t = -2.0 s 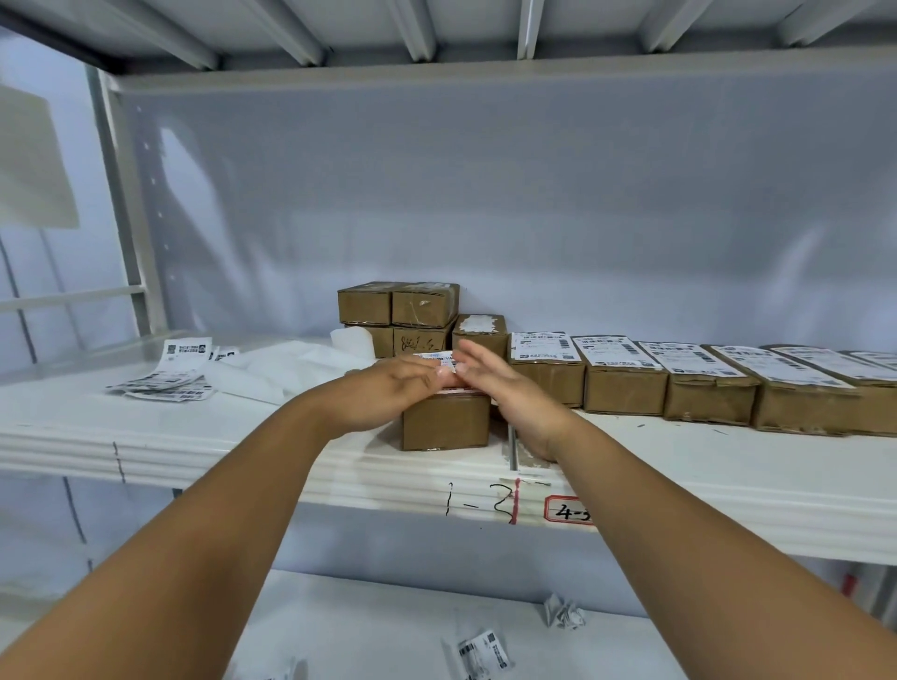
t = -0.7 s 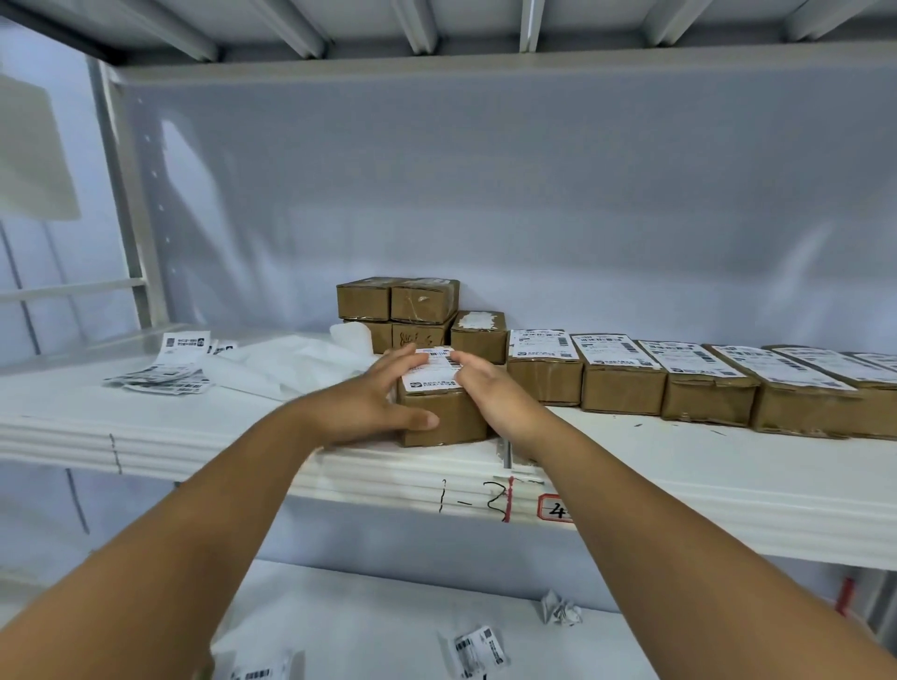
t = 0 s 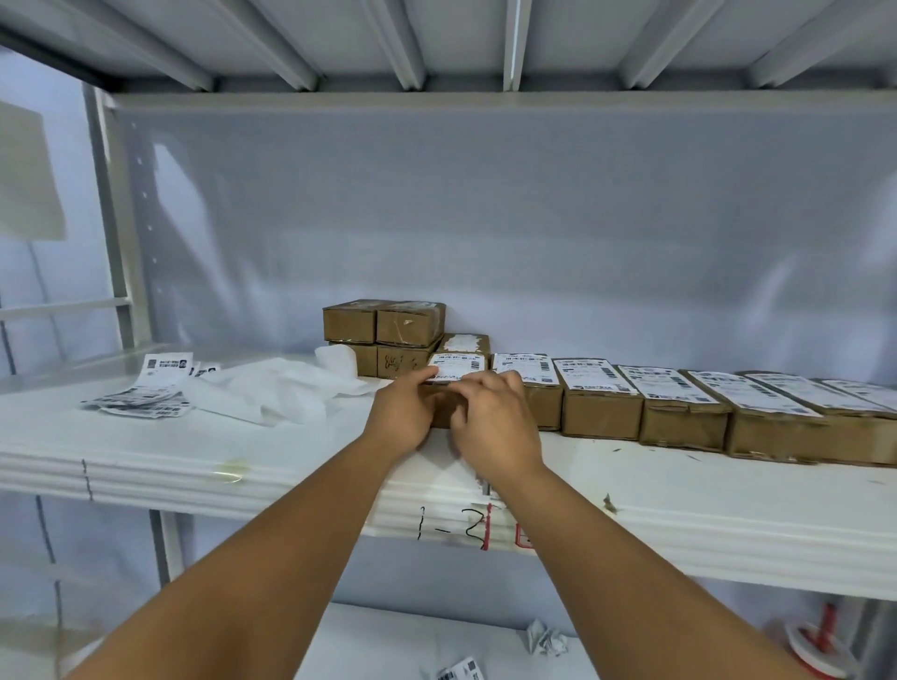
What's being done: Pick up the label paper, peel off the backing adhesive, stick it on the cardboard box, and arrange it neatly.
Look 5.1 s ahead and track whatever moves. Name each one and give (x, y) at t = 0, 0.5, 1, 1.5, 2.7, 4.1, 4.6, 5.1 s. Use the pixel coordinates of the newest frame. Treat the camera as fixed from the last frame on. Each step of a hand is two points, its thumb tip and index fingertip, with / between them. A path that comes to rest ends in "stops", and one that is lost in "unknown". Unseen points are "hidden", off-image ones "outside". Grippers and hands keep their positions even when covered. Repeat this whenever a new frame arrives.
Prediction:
cardboard box with white-papered top: (464, 345) (464, 345) (464, 345) (435, 343) (454, 306) hidden (379, 422) (379, 422)
left hand: (439, 388)/(435, 363) (450, 413)/(438, 360) (425, 372)/(442, 349) (419, 372)/(440, 366) (420, 380)/(442, 348) (243, 412)/(259, 394) (138, 402)/(122, 390) (115, 407)/(127, 403)
right hand: (462, 401)/(448, 376) (463, 404)/(457, 397) (471, 350)/(467, 343) (444, 356)/(450, 358) (452, 284)/(482, 287) (296, 411)/(326, 379) (208, 422)/(191, 413) (208, 427)/(184, 421)

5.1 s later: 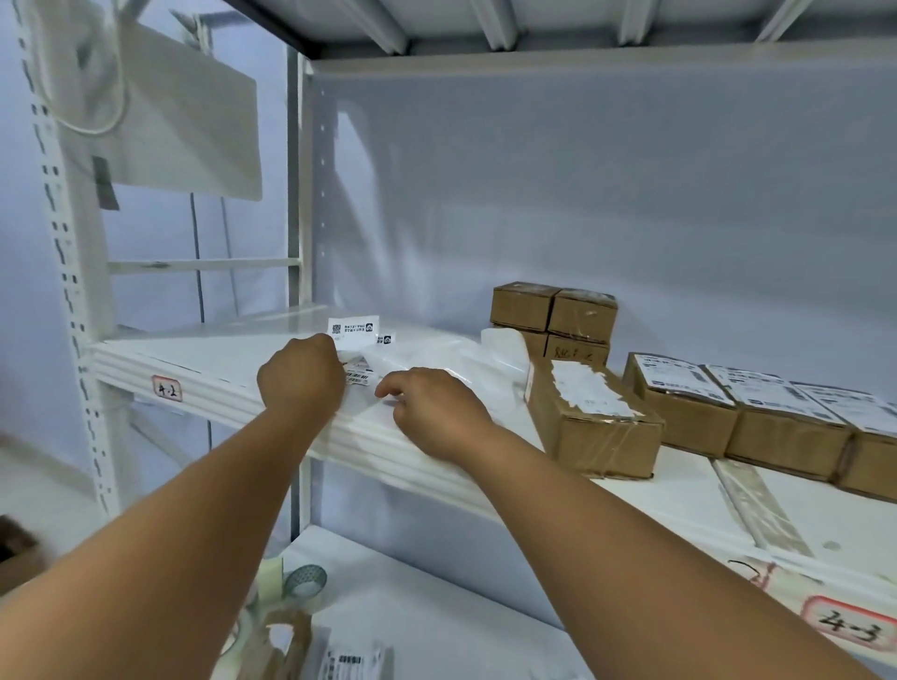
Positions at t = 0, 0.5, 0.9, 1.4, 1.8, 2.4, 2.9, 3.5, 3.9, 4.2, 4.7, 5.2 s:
printed shipping label: (352, 339) (321, 319) (408, 320) (483, 268) (551, 354) (559, 398) (564, 414) (574, 426) (588, 456) (575, 442) (582, 453) (582, 453)
left hand: (316, 364)/(322, 361) (290, 334)/(298, 328) (411, 347)/(412, 347) (512, 332)/(525, 282) (538, 314)/(557, 312) (577, 317)/(616, 291) (590, 281)/(617, 319) (578, 360)/(591, 356) (551, 386)/(575, 402) (551, 368)/(574, 385) (569, 350)/(575, 373) (571, 364)/(574, 382)
right hand: (403, 399)/(377, 388) (404, 393)/(385, 387) (419, 342)/(413, 331) (541, 298)/(529, 299) (590, 308)/(577, 305) (605, 265)/(590, 298) (605, 298)/(609, 313) (568, 359)/(593, 361) (549, 389)/(579, 391) (562, 357)/(604, 370) (558, 368)/(590, 374) (558, 368)/(594, 380)

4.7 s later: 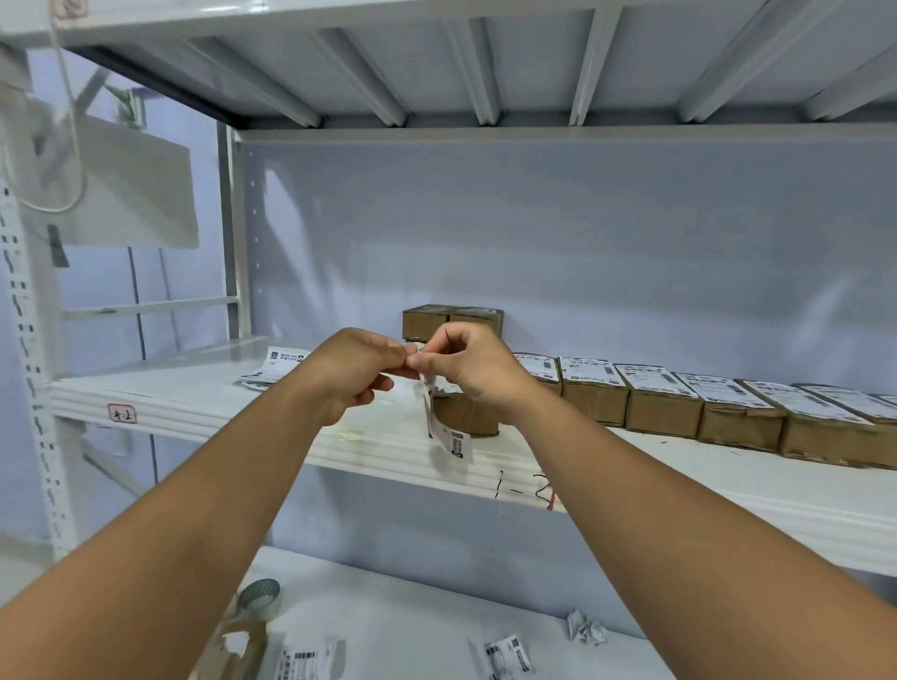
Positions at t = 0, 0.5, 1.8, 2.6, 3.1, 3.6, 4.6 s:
printed shipping label: (442, 419) (440, 419) (508, 330) (477, 326) (481, 309) (461, 315) (462, 344)
white label backing sheet: hidden hidden (302, 342) (387, 358) (353, 373) stops
left hand: (414, 348)/(418, 362) (414, 357)/(418, 368) (312, 368)/(333, 353) (371, 336)/(361, 333) (486, 340)/(467, 296) (441, 315)/(431, 298) (451, 363)/(460, 345)
right hand: (405, 360)/(424, 361) (403, 359)/(423, 364) (537, 318)/(529, 317) (500, 310)/(484, 322) (503, 310)/(482, 316) (479, 323)/(471, 317) (478, 362)/(469, 350)

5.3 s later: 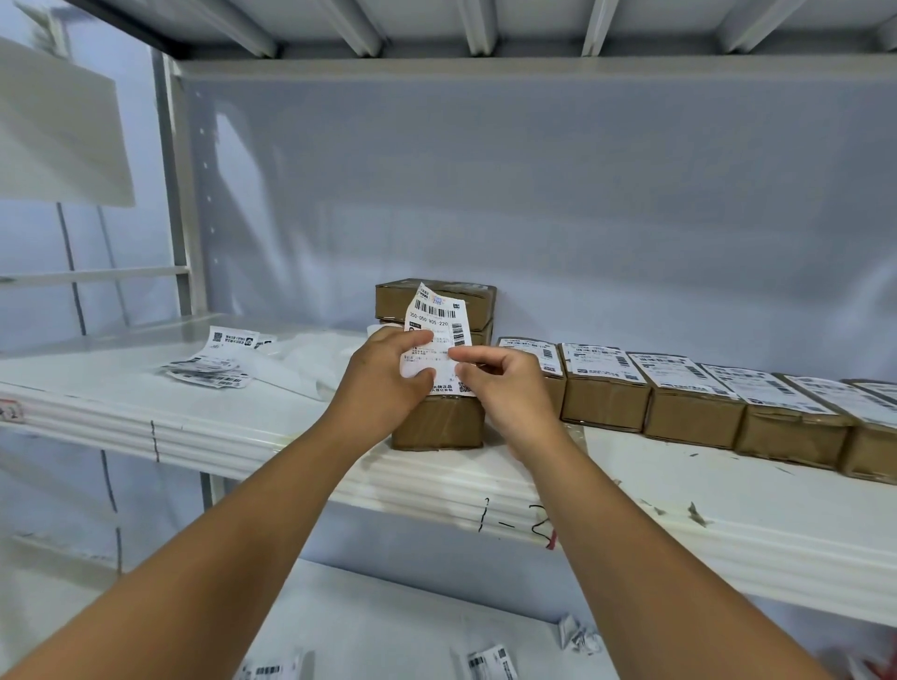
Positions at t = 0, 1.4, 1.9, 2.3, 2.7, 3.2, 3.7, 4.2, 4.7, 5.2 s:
cardboard box with white-papered top: (439, 409) (439, 409) (434, 406) (427, 410) (426, 417) (427, 419) (428, 422) (430, 418) (423, 398) (573, 308)
printed shipping label: (437, 341) (431, 361) (429, 372) (423, 377) (426, 384) (429, 387) (429, 388) (428, 384) (423, 368) (565, 291)
left hand: (428, 368)/(429, 330) (439, 374)/(442, 362) (422, 364)/(429, 348) (403, 357)/(417, 347) (413, 369)/(421, 349) (417, 419)/(437, 365) (421, 406)/(439, 363) (425, 408)/(412, 361) (413, 432)/(402, 361) (541, 367)/(531, 290)
right hand: (456, 363)/(445, 348) (451, 374)/(432, 363) (452, 375)/(430, 368) (444, 378)/(426, 374) (452, 383)/(428, 372) (438, 383)/(435, 349) (430, 382)/(417, 364) (422, 457)/(452, 367) (439, 434)/(448, 362) (566, 350)/(597, 295)

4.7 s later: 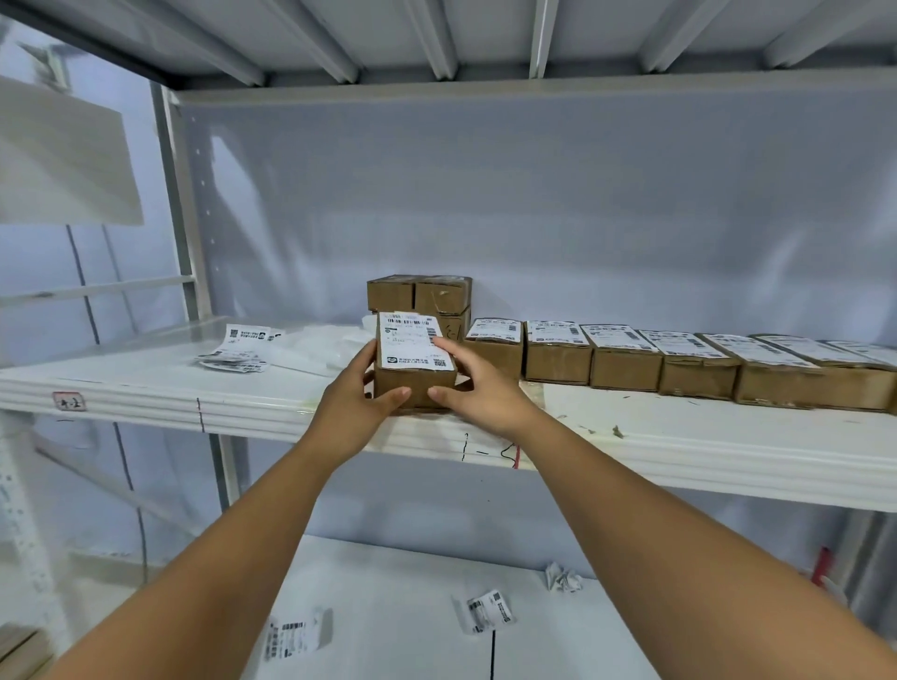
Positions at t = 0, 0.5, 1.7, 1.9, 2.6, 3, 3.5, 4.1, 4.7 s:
cardboard box with white-papered top: (413, 362) (519, 287) (601, 305) (522, 311) (429, 337) (438, 343) (439, 342) (429, 340) (429, 340)
printed shipping label: (412, 342) (519, 276) (593, 285) (516, 291) (431, 320) (439, 328) (441, 328) (433, 327) (433, 327)
left hand: (408, 389)/(395, 337) (500, 333)/(490, 276) (588, 315)/(570, 283) (507, 316)/(491, 290) (421, 339)/(413, 321) (425, 344)/(421, 325) (417, 342)/(405, 315) (398, 317)/(407, 311) (393, 327)/(408, 312)
right hand: (427, 389)/(431, 336) (517, 318)/(539, 277) (597, 339)/(617, 291) (524, 345)/(542, 288) (464, 347)/(459, 305) (467, 358)/(467, 328) (468, 359)/(464, 328) (446, 301)/(441, 276) (440, 305)/(419, 271)

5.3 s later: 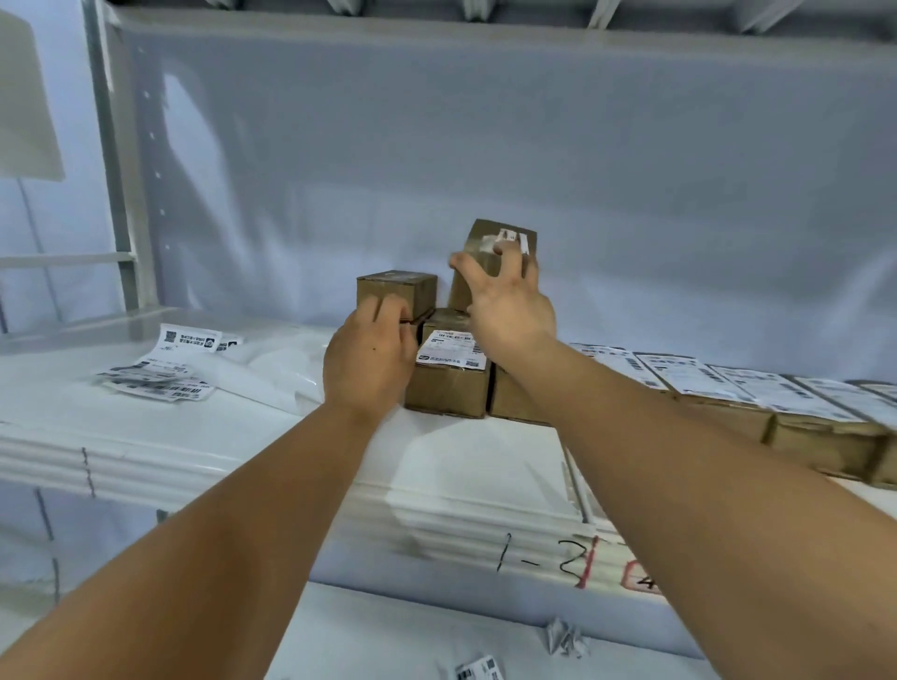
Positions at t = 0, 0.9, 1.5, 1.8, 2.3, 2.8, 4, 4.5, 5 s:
taped cardboard box: (492, 266) (528, 417) (529, 431) (532, 427) (560, 434) stops
printed shipping label: (184, 345) (184, 345) (184, 345) (184, 345) (184, 345) (196, 344) (224, 352) (215, 342) (230, 345)
left hand: (400, 323)/(399, 315) (541, 455)/(505, 393) (503, 464)/(483, 433) (513, 481)/(483, 437) (428, 422)/(442, 405) (199, 399)/(209, 355) (199, 386)/(181, 342) (173, 380)/(187, 366) (162, 356)/(180, 330)
right hand: (487, 308)/(455, 252) (547, 433)/(541, 376) (545, 471)/(552, 396) (551, 471)/(560, 382) (467, 409)/(442, 392) (278, 405)/(247, 394) (203, 404)/(220, 424) (202, 409)/(214, 428) (192, 327)/(209, 326)

